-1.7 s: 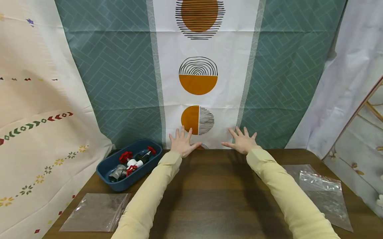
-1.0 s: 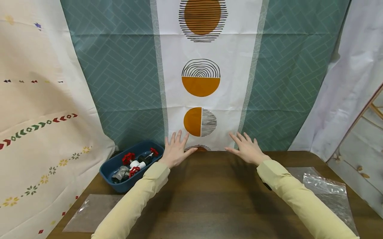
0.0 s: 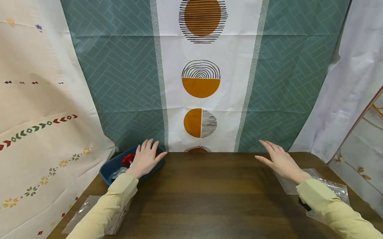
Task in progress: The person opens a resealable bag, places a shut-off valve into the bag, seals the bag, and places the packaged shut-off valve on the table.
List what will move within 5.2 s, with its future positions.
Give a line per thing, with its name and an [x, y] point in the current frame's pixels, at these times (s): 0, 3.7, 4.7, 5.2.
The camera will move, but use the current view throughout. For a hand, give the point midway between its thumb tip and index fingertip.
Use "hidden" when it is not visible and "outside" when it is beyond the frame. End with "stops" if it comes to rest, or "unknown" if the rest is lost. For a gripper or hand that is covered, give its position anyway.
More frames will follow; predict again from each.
blue plastic tray: [129, 167] [138, 167] [147, 166] [152, 165]
clear resealable bag: [332, 200] [312, 191] [287, 180] [275, 178]
black shut-off valve with red handle: hidden [151, 159] [161, 158] [166, 158]
left hand: [160, 148] [113, 166] [128, 163] [133, 161]
right hand: [257, 149] [327, 177] [295, 163] [281, 158]

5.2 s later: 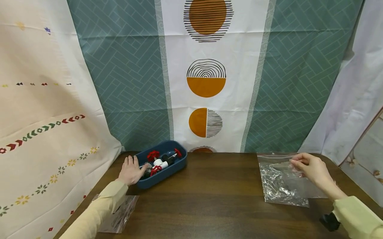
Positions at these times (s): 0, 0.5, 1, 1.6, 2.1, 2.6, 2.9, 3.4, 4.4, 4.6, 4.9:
blue plastic tray: [157, 165] [164, 164] [171, 164] [179, 163] [187, 163] [194, 163] [197, 163] [203, 162] [209, 163] [210, 163] [212, 163]
clear resealable bag: [282, 180] [269, 176] [256, 175] [248, 175] [239, 175] [238, 176] [238, 176] [232, 176] [223, 181] stops
black shut-off valve with red handle: [171, 158] [177, 158] [184, 158] [191, 159] [199, 160] [206, 161] [210, 161] [217, 161] hidden hidden hidden
right hand: [290, 160] [277, 157] [263, 156] [255, 157] [247, 157] [246, 159] [245, 158] [240, 157] [230, 161] stops

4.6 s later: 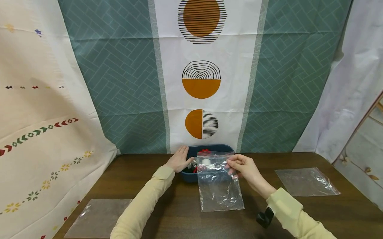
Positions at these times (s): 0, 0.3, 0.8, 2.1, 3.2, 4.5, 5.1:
left hand: [189, 153] [191, 152] [193, 152] [203, 148] [206, 162] [209, 169] [206, 159]

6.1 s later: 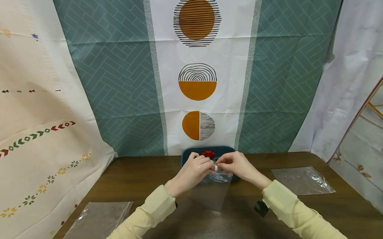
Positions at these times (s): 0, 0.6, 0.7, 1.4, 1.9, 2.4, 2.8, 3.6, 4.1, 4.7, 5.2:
left hand: [213, 174] [220, 185] [221, 187] [216, 176] [211, 173] [211, 178] [209, 178] [206, 180] [202, 181] [199, 178] [198, 178]
right hand: [215, 166] [217, 160] [217, 159] [219, 161] [219, 162] [216, 164] [216, 165] [215, 163] [220, 157] [224, 156] [227, 157]

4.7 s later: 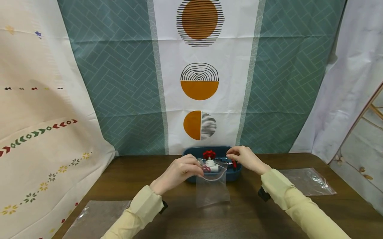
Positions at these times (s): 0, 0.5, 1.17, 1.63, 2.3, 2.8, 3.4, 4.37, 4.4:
black shut-off valve with red handle: [225, 164] [225, 164] [225, 164] [224, 164] [224, 164] [224, 164] [223, 162] [225, 155] [225, 154]
right hand: [225, 156] [228, 157] [230, 159] [231, 158] [229, 159] [223, 157] [218, 158] [221, 148] [221, 148]

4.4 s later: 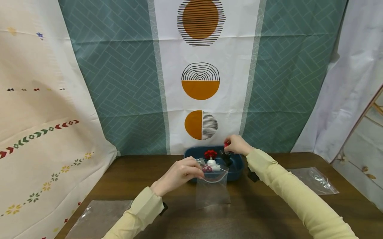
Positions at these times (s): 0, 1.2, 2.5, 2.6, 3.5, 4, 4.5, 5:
black shut-off valve with red handle: [226, 154] [225, 142] [218, 158] [219, 160] [218, 165] [218, 168] [219, 178] [219, 190]
left hand: [201, 180] [203, 178] [204, 175] [204, 175] [206, 175] [206, 176] [208, 177] [210, 179]
right hand: [223, 148] [225, 134] [217, 151] [217, 153] [214, 165] [213, 168] [215, 175] [213, 187]

